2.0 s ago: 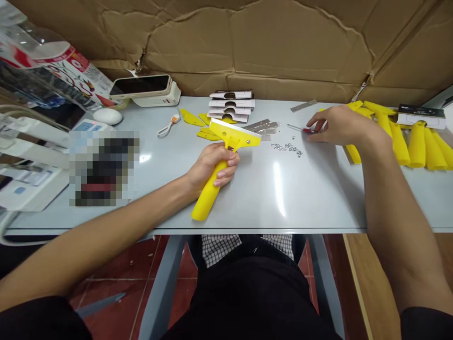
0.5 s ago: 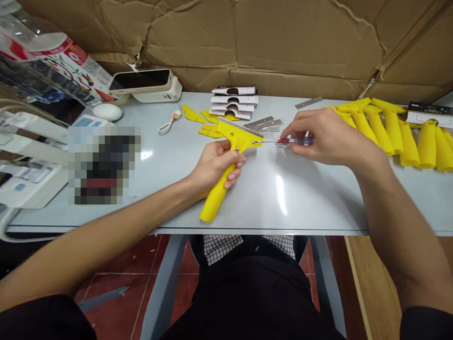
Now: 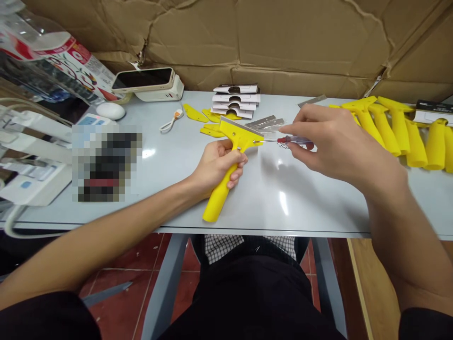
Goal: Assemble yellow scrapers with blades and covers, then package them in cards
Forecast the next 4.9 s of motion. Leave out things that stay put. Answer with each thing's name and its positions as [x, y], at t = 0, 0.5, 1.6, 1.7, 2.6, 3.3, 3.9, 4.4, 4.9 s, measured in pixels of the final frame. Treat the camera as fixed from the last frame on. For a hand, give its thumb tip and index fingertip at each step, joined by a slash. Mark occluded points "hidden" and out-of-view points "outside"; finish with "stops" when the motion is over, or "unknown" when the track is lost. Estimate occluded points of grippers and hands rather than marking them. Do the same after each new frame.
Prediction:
right hand: [289, 142]/[279, 144] [287, 143]/[269, 146] [293, 142]/[282, 126] [295, 138]/[285, 126] [293, 142]/[285, 126] [292, 135]/[288, 125] [293, 143]/[284, 128] stops

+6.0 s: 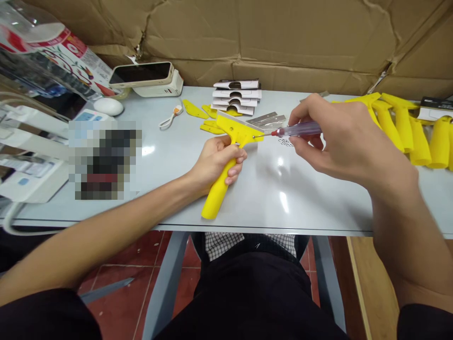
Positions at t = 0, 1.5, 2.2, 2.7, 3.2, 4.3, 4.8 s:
right hand: [298, 140]/[287, 127] [287, 138]/[287, 132] [290, 142]/[284, 129] [288, 138]/[285, 129] stops

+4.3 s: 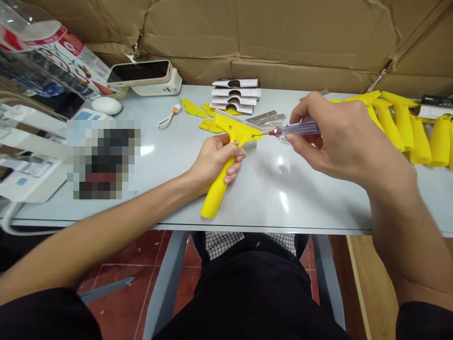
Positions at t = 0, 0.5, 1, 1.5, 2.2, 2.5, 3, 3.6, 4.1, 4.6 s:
yellow scraper: [227, 161] [227, 162] [228, 163] [229, 164] [226, 157] [223, 155] [227, 152] [242, 154] [242, 155] [244, 163]
clear-handled screwdriver with red collar: hidden [282, 130] [285, 132] [291, 135] [320, 119] [320, 120] stops
left hand: [248, 154]/[236, 147] [248, 154]/[235, 146] [248, 156]/[238, 147] [250, 158]/[238, 148] [245, 144]/[236, 146] [244, 143]/[233, 143] [231, 136]/[237, 131] [253, 146]/[247, 134] [254, 148]/[248, 135] [263, 163]/[256, 147]
right hand: [291, 135]/[287, 123] [289, 136]/[282, 122] [291, 137]/[283, 125] [291, 139]/[288, 135] [322, 124]/[318, 125] [322, 125]/[318, 123] [311, 130]/[304, 132] [300, 140]/[300, 143] [306, 143]/[302, 144] [285, 136]/[289, 139]

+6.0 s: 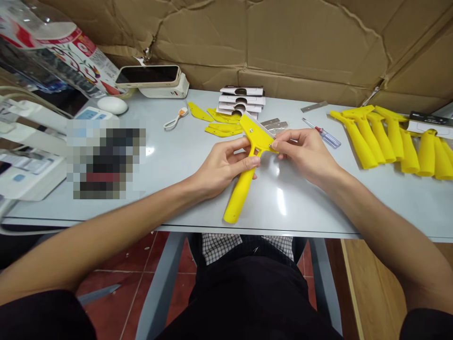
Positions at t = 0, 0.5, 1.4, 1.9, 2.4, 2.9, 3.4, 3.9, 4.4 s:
yellow scraper: [248, 166] [248, 166] [248, 166] [242, 158] [241, 159] [237, 158] [241, 164] [243, 167] [249, 169]
left hand: [271, 166]/[264, 156] [272, 166]/[263, 157] [270, 166]/[263, 157] [255, 151]/[247, 116] [254, 164]/[264, 148] [255, 144]/[250, 129] [258, 151]/[260, 138] [262, 157]/[256, 148] [265, 157]/[261, 150]
right hand: [263, 146]/[272, 150] [267, 147]/[271, 150] [269, 146]/[278, 145] [269, 145]/[280, 138] [262, 148]/[279, 144] [289, 122]/[300, 126] [308, 139]/[306, 139] [301, 143]/[304, 142] [277, 139]/[280, 139]

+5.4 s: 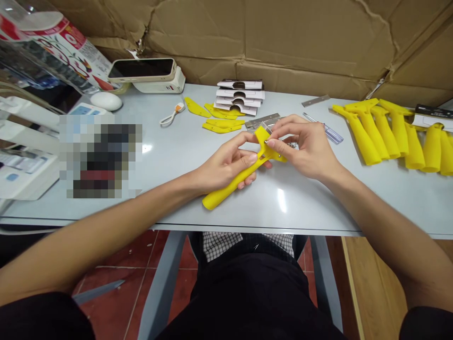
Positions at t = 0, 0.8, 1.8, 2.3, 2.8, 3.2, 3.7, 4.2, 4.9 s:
yellow scraper: [247, 169] [247, 169] [241, 162] stops
clear-handled screwdriver with red collar: [328, 130] [328, 130] [323, 128] [322, 127] [300, 127] [289, 135] [288, 134] [291, 131] [287, 134]
small silver screw: [265, 142] [266, 143] [255, 130] [256, 132] [255, 132] hidden hidden hidden hidden
left hand: [267, 156]/[257, 149] [267, 157]/[258, 150] [258, 146]/[251, 136] [259, 147]/[252, 138] [257, 146]/[249, 138] [258, 147]/[252, 139] [259, 148]/[251, 139] stops
right hand: [263, 143]/[266, 146] [263, 145]/[270, 147] [316, 130]/[322, 125] [323, 134]/[322, 129] [300, 137]/[293, 131] [292, 144]/[283, 139] [290, 142]/[280, 139] [296, 134]/[284, 129] [293, 136]/[276, 132]

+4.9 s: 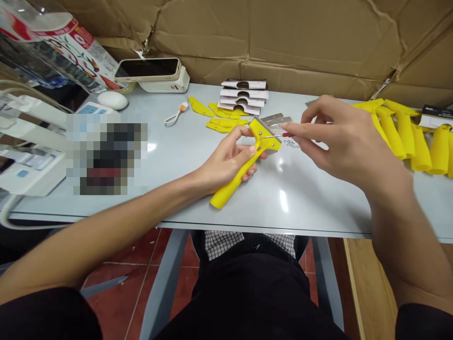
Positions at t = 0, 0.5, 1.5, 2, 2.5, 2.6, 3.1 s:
right hand: [297, 136]/[280, 132] [299, 129]/[284, 131] [300, 128]/[283, 129] [298, 128]/[284, 131] [303, 129]/[288, 135] [302, 126]/[290, 133] [301, 127]/[294, 127]

